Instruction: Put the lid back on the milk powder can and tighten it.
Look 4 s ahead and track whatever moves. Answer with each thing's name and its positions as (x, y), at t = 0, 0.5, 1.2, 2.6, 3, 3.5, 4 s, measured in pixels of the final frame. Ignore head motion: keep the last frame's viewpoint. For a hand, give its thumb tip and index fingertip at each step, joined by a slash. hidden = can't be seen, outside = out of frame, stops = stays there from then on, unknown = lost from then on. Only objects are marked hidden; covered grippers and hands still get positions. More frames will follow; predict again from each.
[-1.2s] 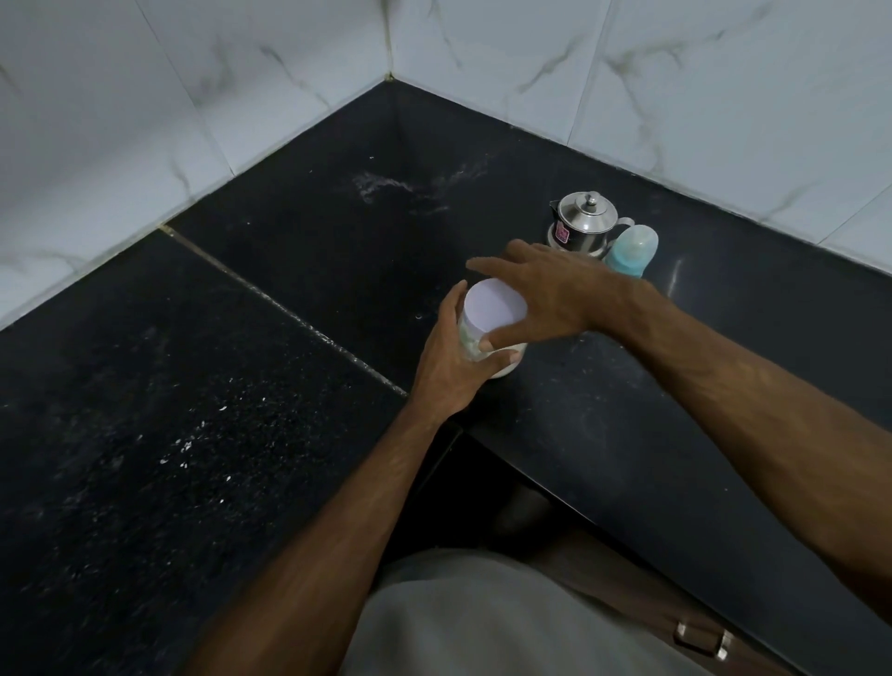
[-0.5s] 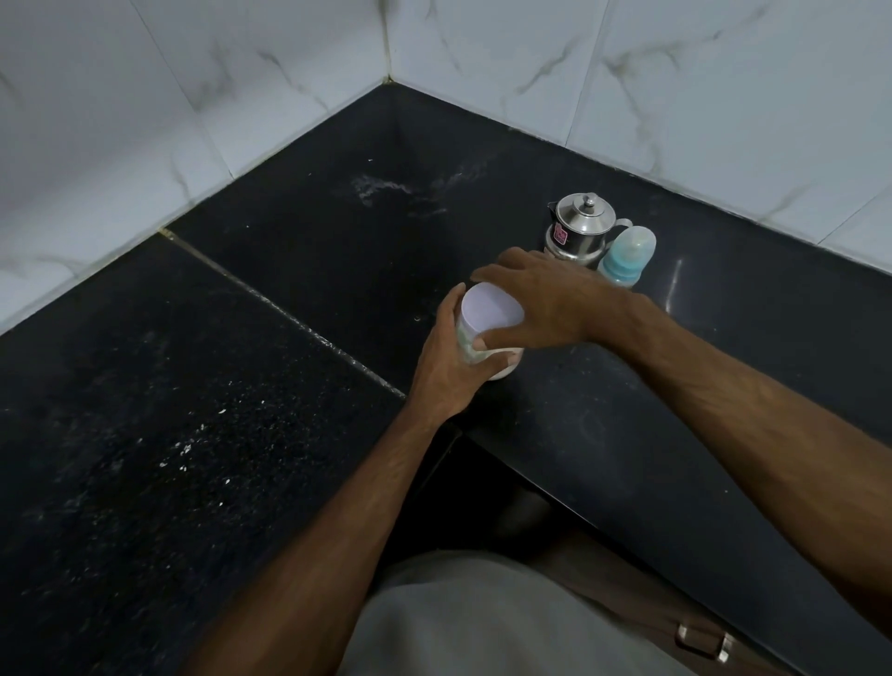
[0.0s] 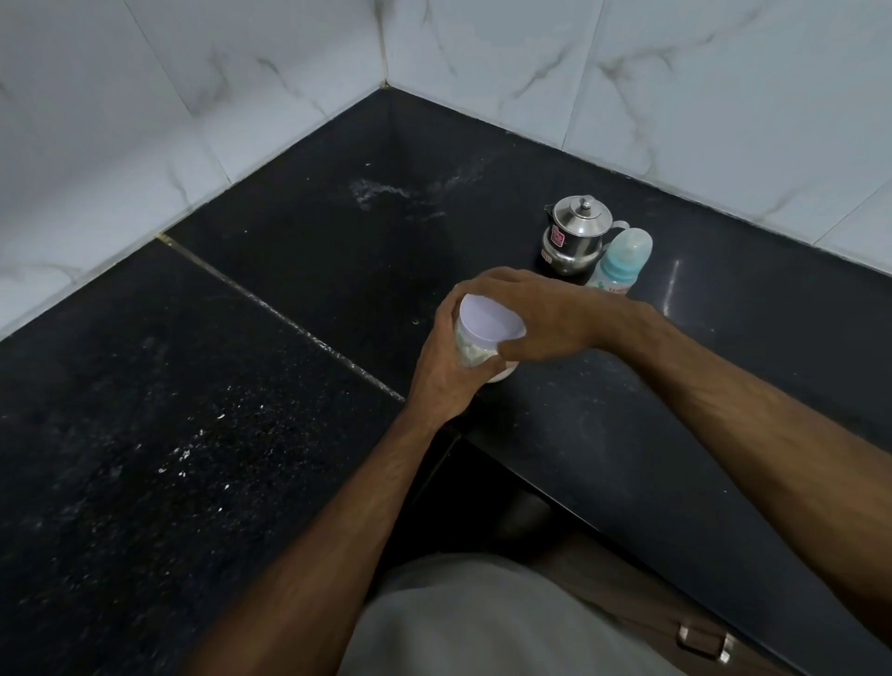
right hand: (494, 351)/(459, 283) (481, 340)/(474, 263) (480, 344)/(473, 264) (488, 348)/(477, 262) (484, 346)/(470, 265) (484, 347)/(474, 269) (480, 328)/(486, 273)

